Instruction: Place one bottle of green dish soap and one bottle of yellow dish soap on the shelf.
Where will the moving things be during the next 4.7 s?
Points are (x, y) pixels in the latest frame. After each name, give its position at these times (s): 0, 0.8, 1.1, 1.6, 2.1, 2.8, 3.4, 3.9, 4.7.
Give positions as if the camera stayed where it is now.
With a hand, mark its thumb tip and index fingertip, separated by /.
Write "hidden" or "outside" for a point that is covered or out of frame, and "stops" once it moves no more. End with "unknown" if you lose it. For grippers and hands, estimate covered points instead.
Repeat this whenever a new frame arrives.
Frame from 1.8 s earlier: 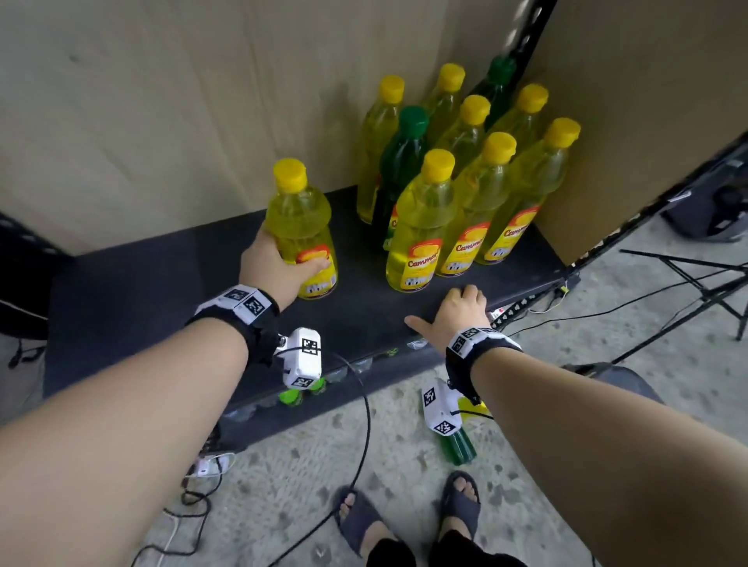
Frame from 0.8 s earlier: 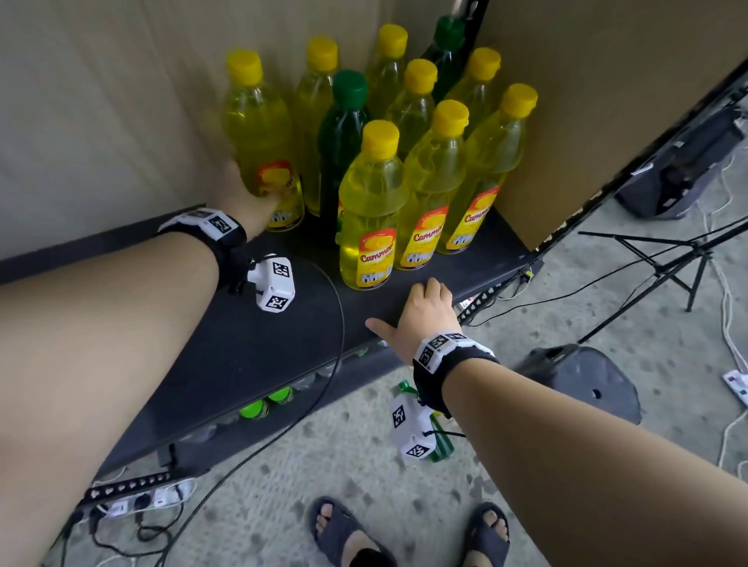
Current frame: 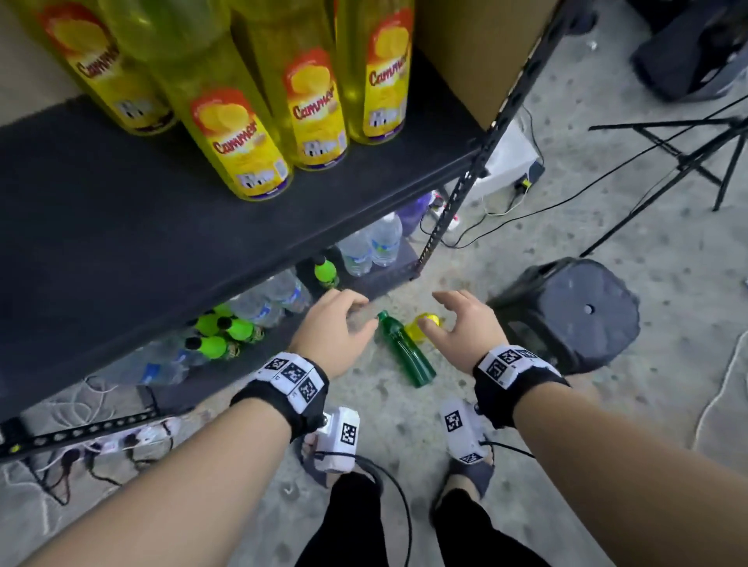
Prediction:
green dish soap bottle: (407, 350) (407, 348) (406, 344) (415, 350) (428, 346) (255, 355) outside outside outside
yellow dish soap bottle: (421, 327) (424, 322) (421, 304) (441, 315) (474, 317) (383, 223) (70, 194) outside outside
left hand: (376, 323)/(368, 309) (400, 336)/(383, 330) (410, 319)/(385, 322) (420, 332)/(396, 326) (435, 332)/(404, 312) (276, 300)/(143, 269) outside outside outside
right hand: (421, 317)/(433, 294) (414, 330)/(426, 312) (413, 312)/(421, 296) (431, 320)/(441, 306) (458, 326)/(477, 302) (347, 268)/(375, 179) outside/(57, 124) outside outside

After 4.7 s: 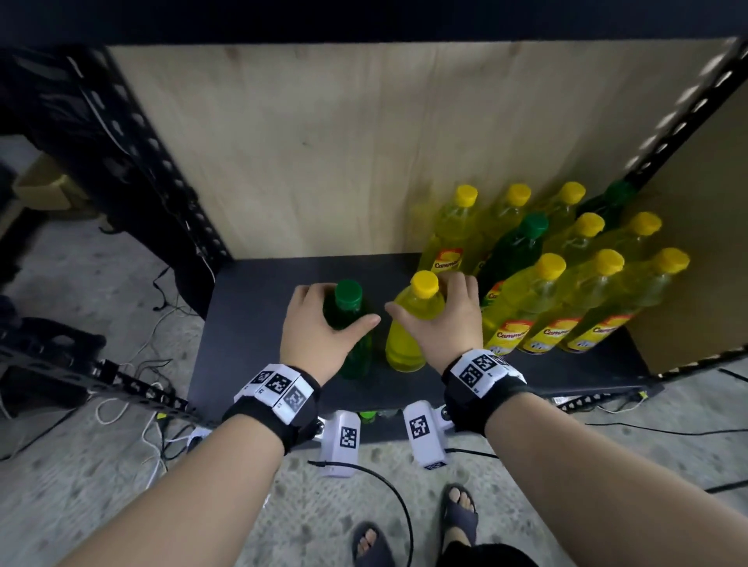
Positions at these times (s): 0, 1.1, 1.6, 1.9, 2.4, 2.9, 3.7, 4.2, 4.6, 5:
green dish soap bottle: (351, 330) (334, 335) (341, 336) (346, 335) (351, 329) (352, 326) (318, 262) stops
yellow dish soap bottle: (414, 321) (411, 336) (409, 334) (412, 334) (416, 328) (414, 327) (386, 316) (362, 308) (348, 305) (339, 311)
left hand: (376, 318)/(343, 291) (362, 322)/(314, 302) (348, 337)/(337, 301) (357, 338)/(341, 297) (363, 329)/(338, 293) (368, 340)/(344, 292) (333, 271)/(313, 236) (321, 328)/(314, 303) (354, 353)/(339, 315) (346, 344)/(330, 316)
right hand: (391, 307)/(433, 281) (391, 319)/(436, 284) (408, 335)/(410, 296) (408, 338)/(414, 295) (408, 338)/(425, 295) (404, 342)/(418, 294) (375, 327)/(397, 287) (352, 321)/(373, 286) (352, 331)/(369, 300) (378, 345)/(393, 322)

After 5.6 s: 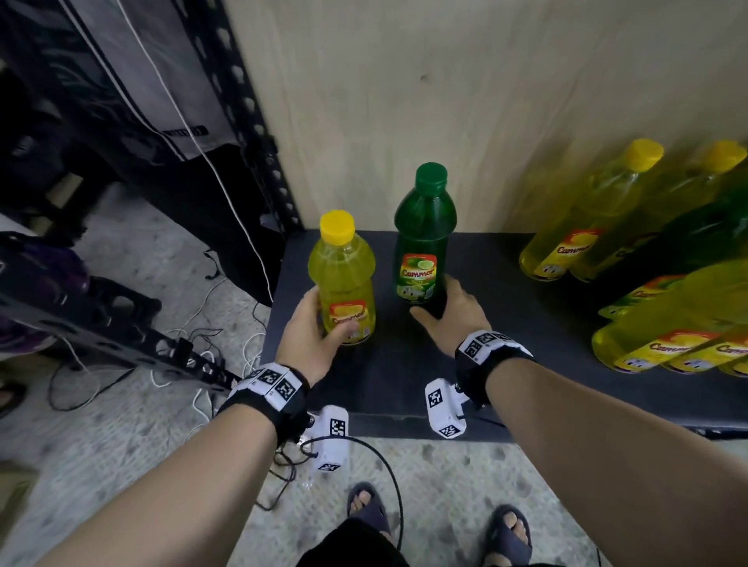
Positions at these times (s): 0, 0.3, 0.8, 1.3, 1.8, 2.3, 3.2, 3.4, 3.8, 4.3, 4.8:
yellow dish soap bottle: (584, 214) (584, 214) (584, 214) (584, 214) (584, 214) (584, 214) (572, 212) (545, 215) (495, 225) (485, 226) (502, 223)
green dish soap bottle: (423, 236) (423, 233) (423, 229) (427, 221) stops
yellow dish soap bottle: (344, 278) (345, 249) (360, 227) (368, 221) stops
left hand: (356, 322)/(337, 293) (359, 295)/(330, 270) (369, 285)/(347, 251) (375, 277)/(353, 245) (374, 275)/(352, 249) (374, 277)/(350, 251) (375, 277)/(350, 254) (375, 277)/(350, 254) (374, 276)/(350, 254) (374, 276)/(352, 253) (371, 282)/(352, 253)
right hand: (415, 308)/(441, 276) (407, 293)/(438, 261) (410, 290)/(436, 261) (411, 282)/(436, 255) (411, 278)/(435, 253) (443, 279)/(463, 259) (519, 245)/(572, 243) (498, 252)/(545, 241) (454, 267)/(493, 252) (447, 273)/(489, 252) (464, 260)/(476, 248)

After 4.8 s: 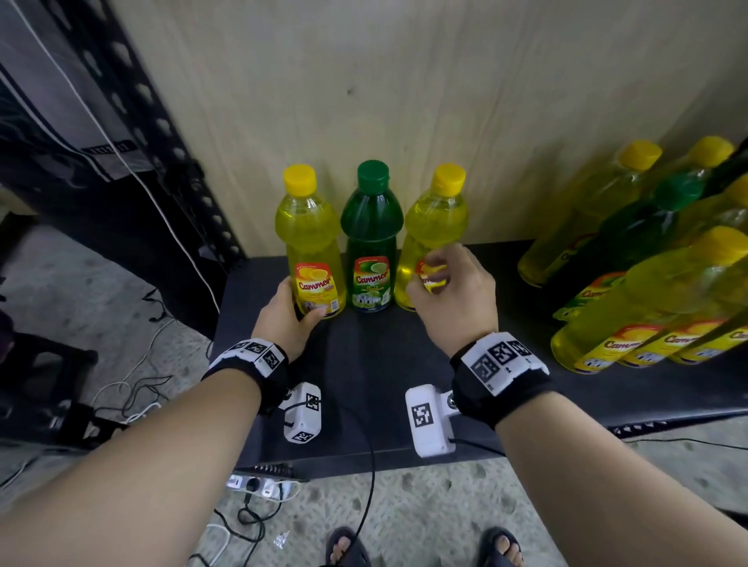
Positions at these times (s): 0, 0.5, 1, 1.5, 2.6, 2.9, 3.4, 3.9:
green dish soap bottle: (372, 237) (369, 243) (379, 264) (445, 291) (509, 271) (500, 249) (486, 238) (487, 239)
left hand: (322, 308)/(299, 278) (323, 306)/(297, 280) (329, 327)/(300, 295) (376, 386)/(343, 333) (383, 407)/(347, 349) stops
right hand: (413, 275)/(424, 261) (348, 244)/(389, 195) (360, 277)/(397, 228) (432, 296)/(465, 245) (492, 304)/(520, 282) (488, 280)/(511, 248) (478, 267)/(499, 240) (476, 276)/(505, 242)

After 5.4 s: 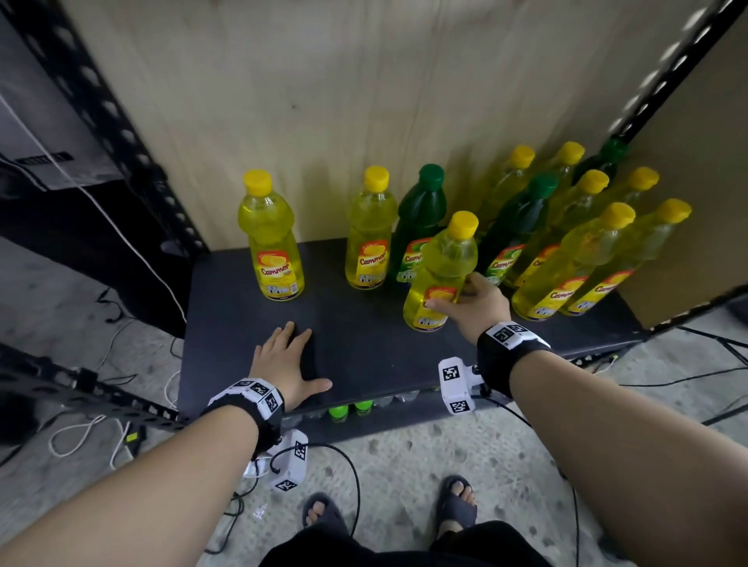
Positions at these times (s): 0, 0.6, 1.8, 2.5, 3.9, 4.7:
yellow dish soap bottle: (442, 274) (376, 275) (279, 269) (278, 269) (270, 268) (270, 272)
left hand: (331, 377)/(307, 324) (309, 351)/(295, 320) (280, 331)/(266, 307) (274, 328)/(268, 302) (272, 329)/(268, 308) (287, 328)/(266, 306)
right hand: (427, 303)/(447, 289) (378, 328)/(379, 307) (299, 324)/(302, 301) (299, 324)/(305, 303) (291, 324)/(297, 307) (363, 235)/(396, 201)

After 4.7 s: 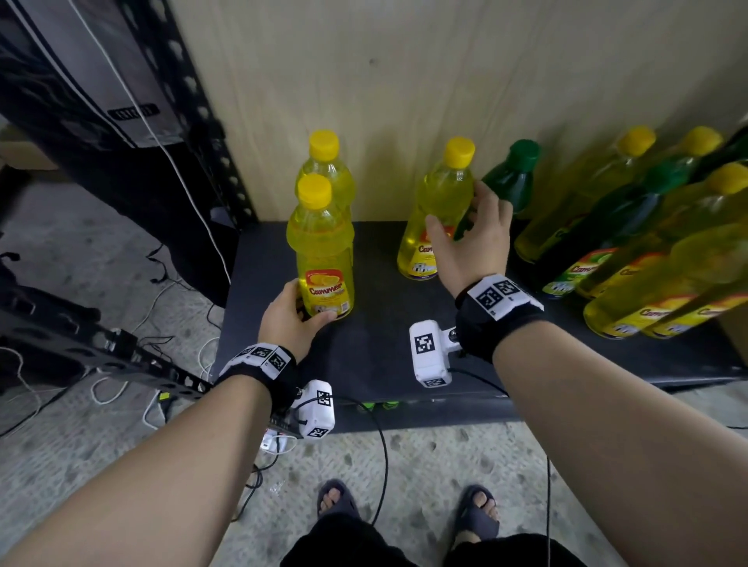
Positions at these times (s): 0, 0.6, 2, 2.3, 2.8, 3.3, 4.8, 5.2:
yellow dish soap bottle: (436, 212) (436, 212) (436, 220) (434, 228) (436, 221) (437, 218) (436, 222) (435, 232)
left hand: (333, 312)/(313, 285) (333, 313)/(314, 284) (338, 313)/(319, 286) (338, 312)/(321, 283) (338, 311)/(320, 282) (343, 331)/(323, 331) (349, 302)/(313, 280) (355, 301)/(313, 278)
right hand: (432, 218)/(475, 183) (437, 204)/(468, 177) (417, 214)/(459, 183) (413, 222)/(452, 196) (421, 212)/(454, 184) (443, 208)/(467, 171) (434, 211)/(461, 184) (431, 219)/(456, 201)

